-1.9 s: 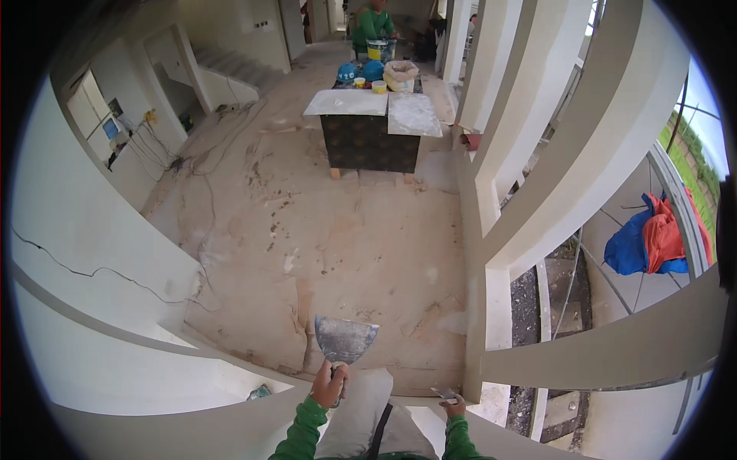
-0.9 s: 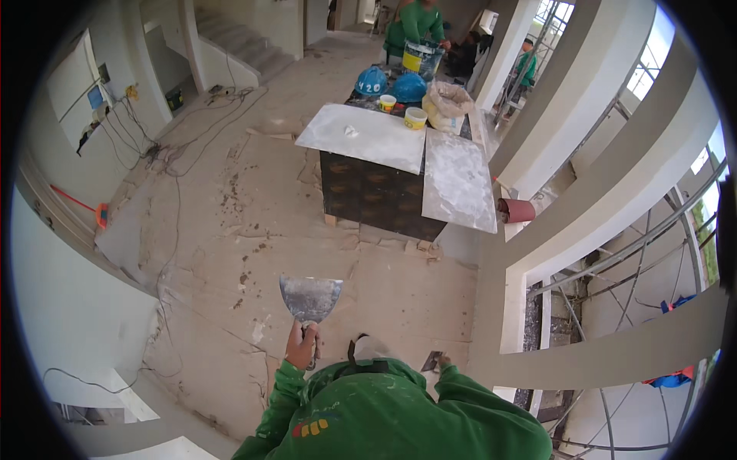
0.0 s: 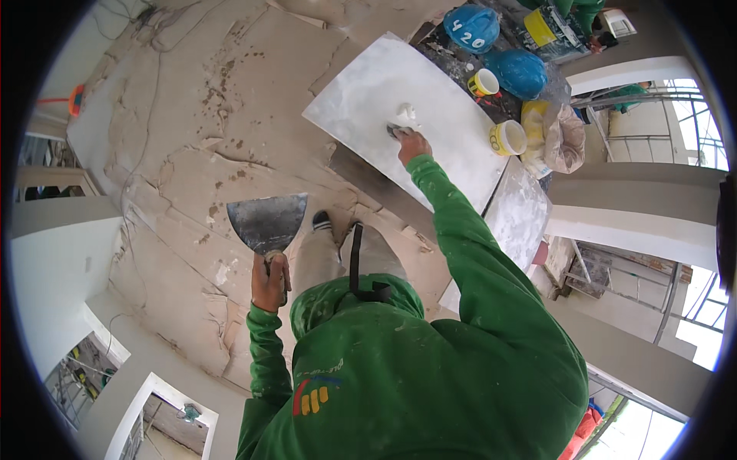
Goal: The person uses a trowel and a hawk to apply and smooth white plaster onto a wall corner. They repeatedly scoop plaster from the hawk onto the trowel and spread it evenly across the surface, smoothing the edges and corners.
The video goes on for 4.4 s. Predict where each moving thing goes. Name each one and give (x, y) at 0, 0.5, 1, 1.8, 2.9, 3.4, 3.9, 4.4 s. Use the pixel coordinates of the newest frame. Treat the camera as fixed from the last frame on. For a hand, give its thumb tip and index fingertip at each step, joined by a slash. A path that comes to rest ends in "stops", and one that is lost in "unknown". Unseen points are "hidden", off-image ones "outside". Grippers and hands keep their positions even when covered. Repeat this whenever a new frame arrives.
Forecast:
wide putty knife with handle: (268, 229) (281, 176) (374, 150) (331, 196) (353, 266) (326, 454) outside outside
rectangular steel scraper: (398, 131) (401, 130) (456, 124) (404, 94) (418, 213) (320, 436) outside outside
lump of white plaster: (405, 116) (398, 126) (435, 87) (337, 161) (345, 294) outside outside outside
left hand: (278, 256)/(279, 256) (292, 201)/(294, 205) (355, 174)/(365, 173) (328, 228)/(328, 210) (350, 307)/(352, 273) (339, 449)/outside outside outside
right hand: (406, 145)/(395, 133) (411, 139)/(399, 129) (460, 130)/(454, 117) (405, 105)/(401, 92) (437, 235)/(405, 187) (307, 438)/(301, 438) outside outside

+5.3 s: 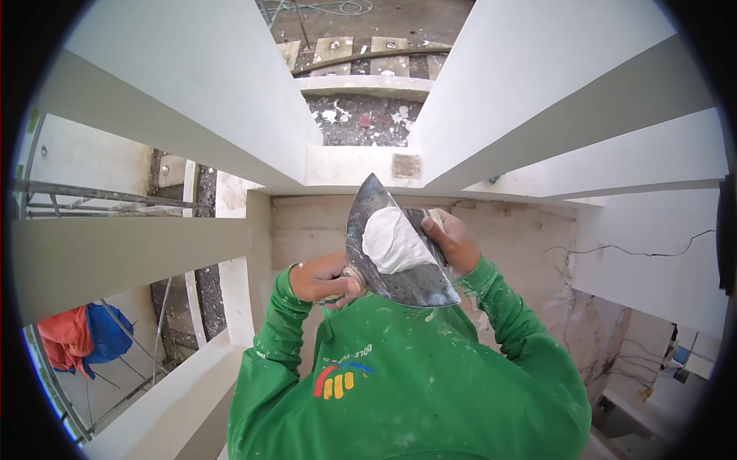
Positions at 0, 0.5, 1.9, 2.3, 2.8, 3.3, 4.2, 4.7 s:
wide putty knife with handle: (391, 255) (317, 151) hidden hidden outside outside outside outside
rectangular steel scraper: (424, 230) (595, 162) hidden hidden (571, 89) (546, 75) (490, 38) (496, 15)
lump of white plaster: (394, 240) (308, 133) hidden hidden outside outside outside outside
left hand: (354, 287)/(350, 295) (309, 177)/(312, 172) outside outside outside outside outside outside
right hand: (431, 212)/(417, 209) (617, 161)/(619, 142) (390, 49)/(395, 54) (379, 48)/(386, 54) (374, 30)/(382, 36) outside (477, 25)/(509, 48) (476, 13)/(499, 23)

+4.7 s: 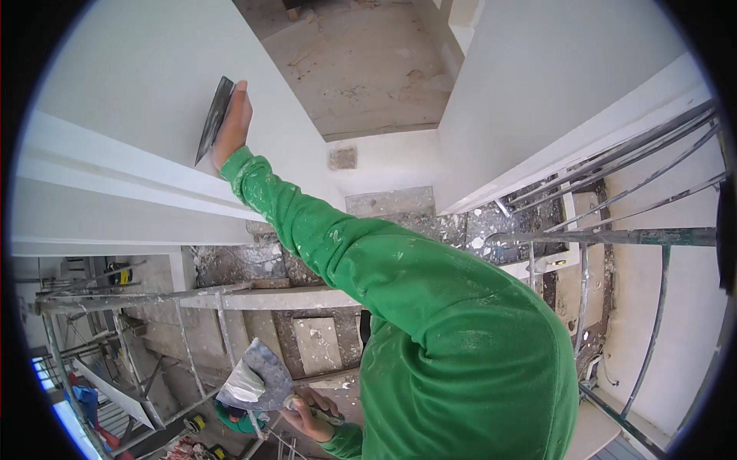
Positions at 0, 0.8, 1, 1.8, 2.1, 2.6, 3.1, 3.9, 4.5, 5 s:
wide putty knife with handle: (264, 382) (327, 202) (351, 200) (421, 194) (353, 134) (381, 185) (403, 192) (405, 201) (418, 232) (416, 230)
rectangular steel scraper: (214, 121) (470, 294) (479, 314) (466, 209) (470, 224) (479, 230) (487, 216) (491, 204) (434, 247) (485, 201)
lump of white plaster: (244, 385) (325, 180) (358, 182) (432, 179) (342, 112) (377, 172) (400, 184) (403, 193) (423, 221) (419, 222)
left hand: (296, 402)/(292, 395) (323, 252)/(318, 243) (343, 249)/(341, 239) (422, 238)/(417, 234) (365, 179)/(355, 182) (385, 213)/(378, 214) (404, 211)/(402, 210) (405, 216)/(405, 215) (402, 236)/(415, 237) (403, 240)/(414, 233)
right hand: (240, 89)/(218, 105) (475, 290)/(481, 292) (482, 311)/(488, 314) (473, 239)/(460, 214) (473, 230)/(471, 218) (484, 234)/(481, 227) (478, 223)/(486, 216) (487, 206)/(494, 199) (429, 250)/(435, 237) (488, 207)/(494, 201)

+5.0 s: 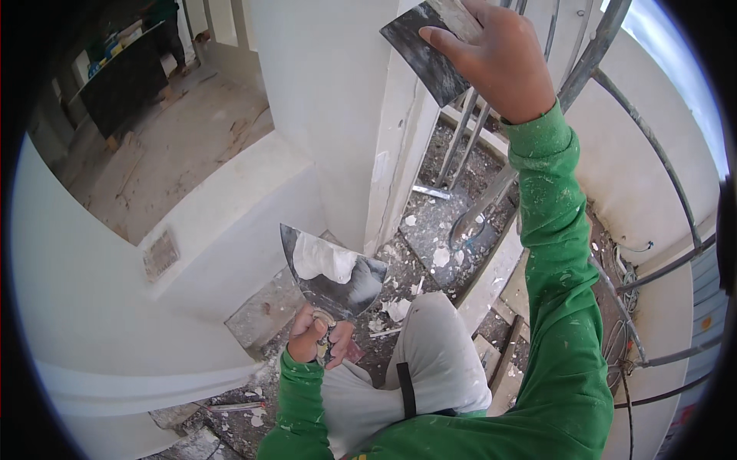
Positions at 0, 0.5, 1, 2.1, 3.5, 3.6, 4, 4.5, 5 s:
wide putty knife with handle: (332, 279) (324, 275) (298, 253) (307, 240) (269, 269) (272, 266) (274, 264) (346, 271) (323, 236)
rectangular steel scraper: (433, 48) (434, 59) (446, 188) (438, 209) (423, 89) (415, 79) (419, 82) (403, 256) (379, 227)
lump of white plaster: (324, 258) (319, 256) (295, 232) (312, 215) (258, 257) (264, 255) (265, 251) (329, 243) (338, 217)
left hand: (318, 321)/(334, 291) (317, 320)/(329, 288) (303, 300)/(304, 276) (321, 290)/(319, 272) (290, 298)/(287, 302) (293, 296)/(290, 300) (296, 294)/(293, 297) (310, 315)/(336, 296) (334, 294)/(330, 283)
right hand: (451, 48)/(451, 30) (437, 52)/(448, 40) (448, 217)/(433, 205) (445, 231)/(436, 219) (403, 105)/(427, 77) (395, 98)/(427, 73) (396, 98)/(426, 73) (389, 268)/(371, 226) (414, 256)/(378, 253)

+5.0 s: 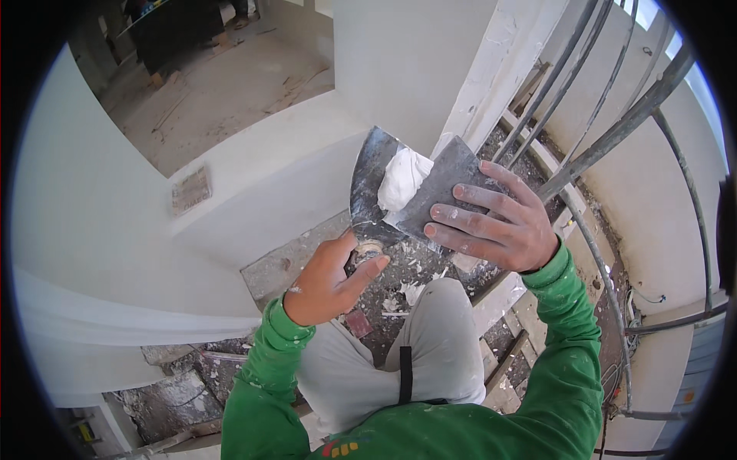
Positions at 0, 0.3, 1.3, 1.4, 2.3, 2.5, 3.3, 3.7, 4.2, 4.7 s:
wide putty knife with handle: (382, 195) (273, 159) (331, 221) (333, 222) (338, 247) (379, 256) (358, 249) (405, 260) (350, 194) (407, 274)
rectangular steel scraper: (443, 198) (534, 96) (527, 44) (527, 32) (491, 145) (415, 241) (475, 247) (468, 248) (421, 210) (478, 196)
lump of white plaster: (402, 179) (257, 135) (322, 204) (324, 204) (324, 224) (369, 224) (452, 255) (422, 226) (370, 162) (364, 163)
left hand: (381, 256)/(377, 245) (298, 217)/(297, 199) (344, 260)/(338, 263) (346, 260)/(340, 262) (330, 278)/(343, 264) (341, 287)/(373, 264) (332, 267)/(345, 247) (356, 286)/(378, 291) (387, 264)/(379, 233) (384, 305)/(371, 311)
right hand: (469, 236)/(439, 223) (538, 134)/(528, 108) (526, 82)/(524, 39) (520, 78)/(529, 34) (475, 177)/(498, 123) (429, 263)/(409, 229) (495, 220)/(466, 204) (453, 266)/(453, 219) (431, 247)/(413, 231) (484, 155)/(469, 156)

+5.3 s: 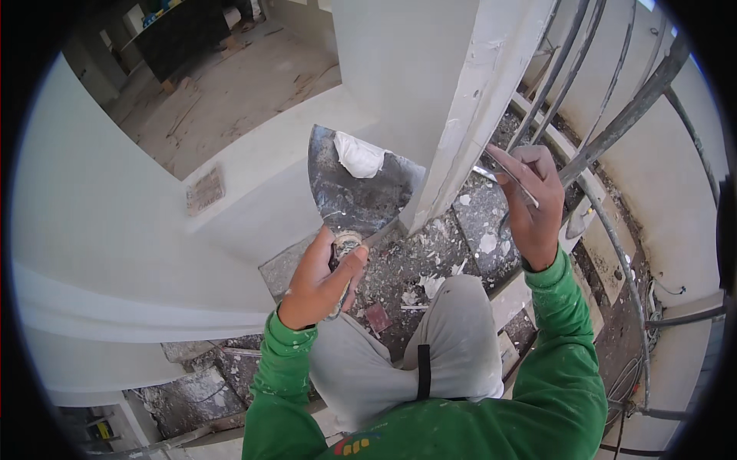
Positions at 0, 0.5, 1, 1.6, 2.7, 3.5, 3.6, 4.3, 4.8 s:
wide putty knife with handle: (358, 190) (261, 155) (351, 218) (342, 220) (400, 241) (353, 222) (338, 226) (293, 242) (299, 238)
rectangular steel scraper: (510, 176) (479, 132) (519, 5) (472, 125) (476, 208) (500, 174) (505, 142) (499, 105) (494, 82)
lump of white plaster: (358, 155) (229, 129) (336, 196) (326, 199) (385, 202) (486, 143) (497, 113) (494, 88) (492, 71)
left hand: (362, 251)/(363, 225) (293, 214)/(290, 198) (366, 259)/(362, 254) (358, 260)/(353, 258) (371, 282)/(391, 264) (336, 252)/(346, 219) (337, 253)/(334, 225) (321, 268)/(317, 266) (326, 267)/(321, 264)
right hand: (498, 181)/(491, 160) (498, 154)/(485, 116) (538, 40)/outside (474, 146)/(472, 115) (474, 215)/(471, 178) (510, 174)/(498, 157) (512, 148)/(507, 130) unknown

